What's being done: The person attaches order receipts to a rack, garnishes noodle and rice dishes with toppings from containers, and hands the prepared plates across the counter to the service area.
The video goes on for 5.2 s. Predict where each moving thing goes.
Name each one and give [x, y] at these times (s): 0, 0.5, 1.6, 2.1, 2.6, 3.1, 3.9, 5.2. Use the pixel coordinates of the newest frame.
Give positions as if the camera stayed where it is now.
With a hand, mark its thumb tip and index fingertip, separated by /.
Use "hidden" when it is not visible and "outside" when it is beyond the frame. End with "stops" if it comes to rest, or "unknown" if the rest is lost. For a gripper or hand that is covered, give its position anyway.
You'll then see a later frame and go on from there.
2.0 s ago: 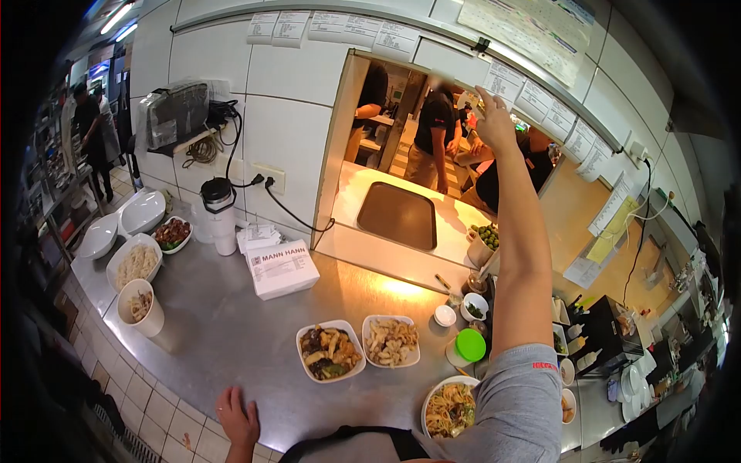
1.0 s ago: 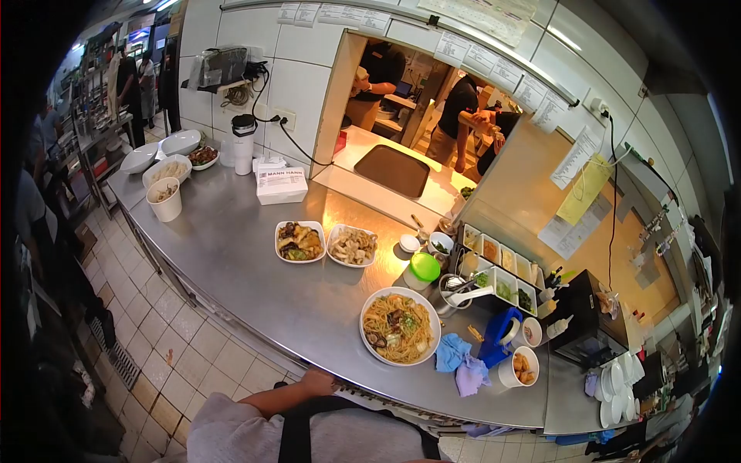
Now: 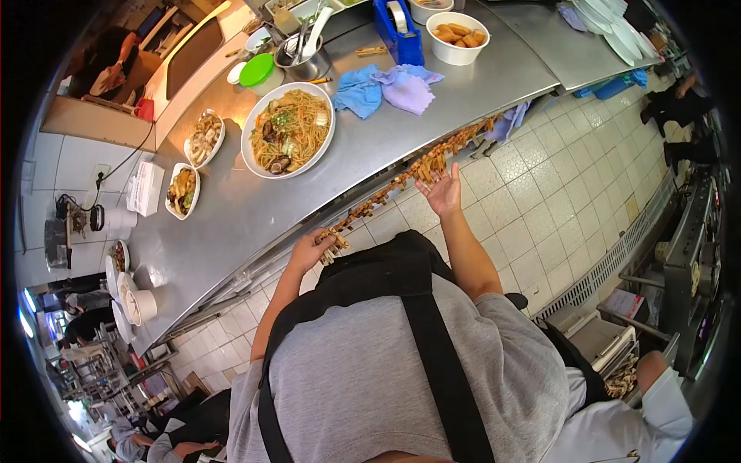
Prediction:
round white bowl of noodles: [288, 131] [288, 131] [288, 131] [292, 145] [169, 103] [182, 108] [179, 101] [179, 101]
white dish of pale fried pieces: [205, 138] [205, 138] [205, 138] [205, 138] [205, 138] [205, 138] [202, 142] [216, 152]
wooden clothespin: hidden hidden [329, 90] [327, 96] [180, 53] [184, 86] [181, 76] [181, 76]
left hand: [334, 239]/[331, 235] [335, 241]/[331, 235] [298, 224]/[302, 216] [258, 177]/[265, 170] [155, 142]/[163, 137] [174, 126]/[177, 128] [168, 216]/[165, 211] [134, 317]/[137, 312]
right hand: [458, 162]/[433, 159] [464, 159]/[445, 160] [307, 80]/[321, 73] [332, 111]/[334, 113] [296, 145]/[293, 124] [295, 146]/[290, 128] [211, 127]/[208, 126] [124, 259]/[125, 257]

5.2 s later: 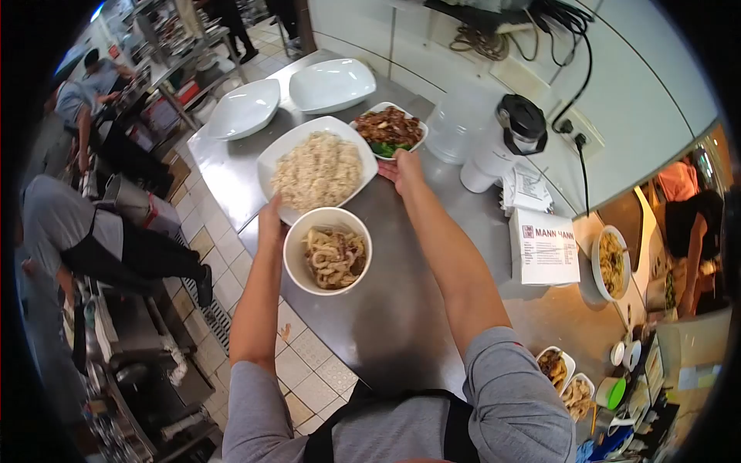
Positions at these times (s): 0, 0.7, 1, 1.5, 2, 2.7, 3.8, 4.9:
white dish of dark glazed meat with greens: [388, 131] [580, 387] [586, 459] [583, 435] stops
large white plate of fried rice: [316, 169] [241, 221] [393, 400] [525, 459] outside outside stops
blue tape dispenser: [609, 446] [609, 446] [609, 446] [609, 446] [609, 446] [609, 446] [612, 448] [647, 444]
clear squeeze bottle: [635, 448] [635, 448] [635, 448] [635, 448] [635, 448] [635, 448] outside outside
left hand: [278, 192]/[287, 190] [190, 268]/[196, 252] [342, 447]/[343, 417] outside outside outside outside/[605, 457] [644, 454]/[647, 445]
right hand: [395, 150]/[392, 145] [584, 413]/[586, 381] outside/[586, 456] outside/[595, 454] outside [623, 460]/[631, 454] outside outside

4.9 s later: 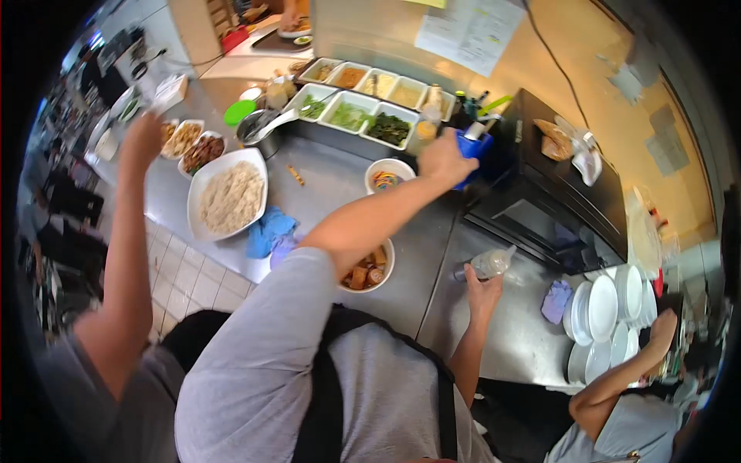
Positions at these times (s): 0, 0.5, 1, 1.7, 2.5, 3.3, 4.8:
clear squeeze bottle: [487, 264] [474, 245] [444, 181] [462, 186] stops
white cup of rubber bands: [388, 179] [388, 179] [382, 187] [435, 210] [447, 231] [459, 235] [444, 233]
steel utensil holder with utensils: [261, 131] [261, 131] [261, 131] [261, 131] [268, 118] [416, 183] [418, 180]
white tub of spring rolls: [367, 266] [367, 266] [367, 266] [367, 266] [367, 266] [367, 266] [315, 171]
left hand: [473, 165]/[450, 141] [465, 171]/[451, 147] [367, 179]/[367, 175] [320, 145]/[326, 135] [249, 115]/[253, 113] [395, 185]/[402, 171] [249, 124]/[237, 96]
right hand: [471, 267]/[490, 260] [449, 249]/[472, 241] [426, 187]/[449, 176] [435, 238]/[440, 220] [438, 206]/[465, 183] [458, 241]/[475, 227] [341, 178]/[344, 173]

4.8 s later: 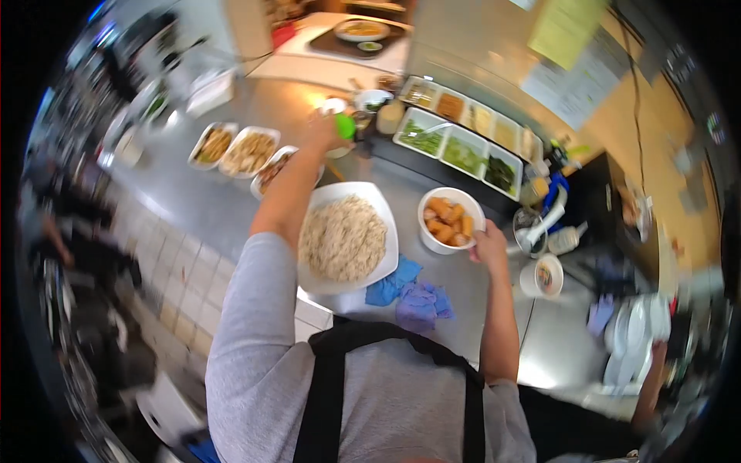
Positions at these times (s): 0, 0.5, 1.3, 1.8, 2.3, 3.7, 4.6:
white tub of spring rolls: [450, 220] [428, 210] stops
jar with green lid: [340, 130] [403, 126] [484, 215] stops
blue cloth: [393, 281] [393, 281] [393, 281] [393, 281] [393, 281] [393, 281] [415, 272]
purple cloth: [424, 304] [424, 304] [424, 304] [424, 304] [424, 304] [424, 304] [507, 309]
wooden clothespin: hidden hidden [472, 209] [323, 126] hidden [508, 272] [492, 272]
wooden clothespin: hidden [356, 83] [356, 83] [356, 83] [358, 83] hidden [506, 265]
left hand: [349, 147]/[329, 109] [397, 145]/[410, 94] [343, 78]/[350, 77] [337, 94]/[338, 94] [345, 84]/[345, 83] [373, 260]/[385, 251] [408, 299]/[423, 287]
right hand: [477, 230]/[475, 222] [493, 283]/[504, 274] [471, 220]/[471, 206] [323, 112]/[325, 109] [366, 86]/[379, 79] [504, 271]/[518, 265] [500, 298]/[514, 288]

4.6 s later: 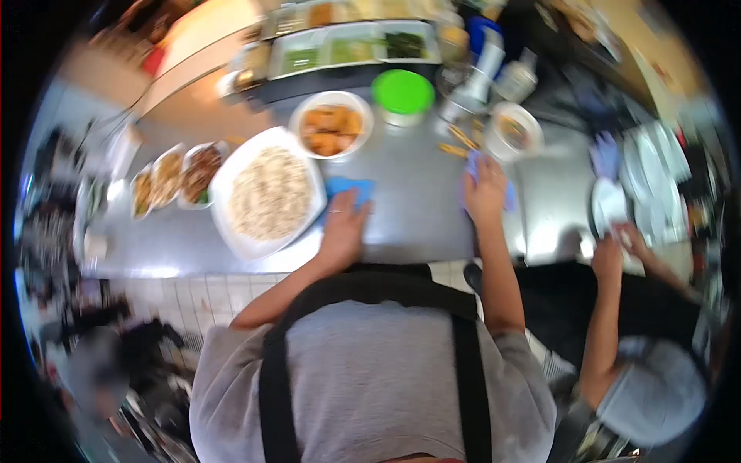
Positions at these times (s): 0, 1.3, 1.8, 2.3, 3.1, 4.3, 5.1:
blue cloth: [350, 191] [395, 179] stops
purple cloth: [486, 185] [458, 201] stops
small clear sauce cup: hidden [234, 64] [166, 102] [121, 139] [116, 151] stops
left hand: [359, 223]/[368, 203] [222, 73]/[225, 60] [187, 76]/[190, 63] [114, 141]/[114, 139] [110, 155]/[111, 155] [221, 332]/[226, 335] [227, 212]/[240, 201]
right hand: [469, 175]/[482, 158] [323, 213]/[346, 191] [354, 177]/[371, 164] [352, 133]/[368, 121] [117, 156]/[112, 146] [261, 109]/[281, 109] [314, 200]/[324, 191]

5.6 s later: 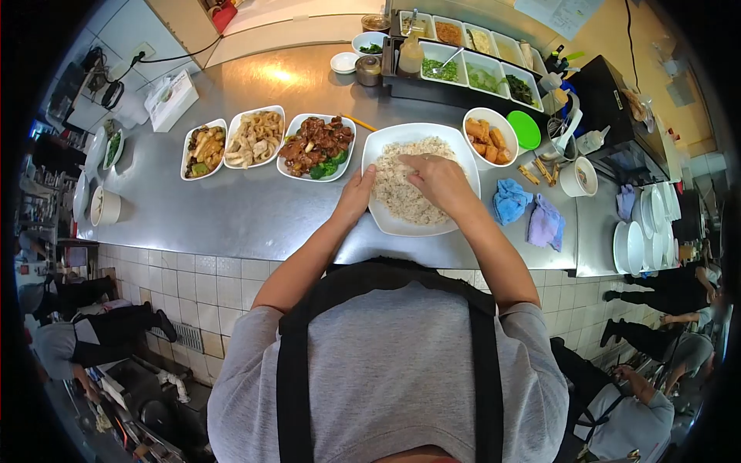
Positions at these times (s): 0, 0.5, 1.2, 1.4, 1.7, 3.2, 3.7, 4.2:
small metal spoon: hidden hidden hidden hidden hidden [440, 157] [462, 77] [471, 35]
left hand: [374, 167]/[379, 168] [351, 177]/[356, 177] [321, 216]/[327, 219] [320, 218]/[327, 220] unknown
right hand: [412, 177]/[410, 162] [457, 60]/[452, 58] [460, 42]/[457, 40] [460, 31]/[460, 33] [457, 36]/[456, 38] [473, 164]/[471, 160] [471, 37]/[470, 36] [470, 33]/[471, 40]

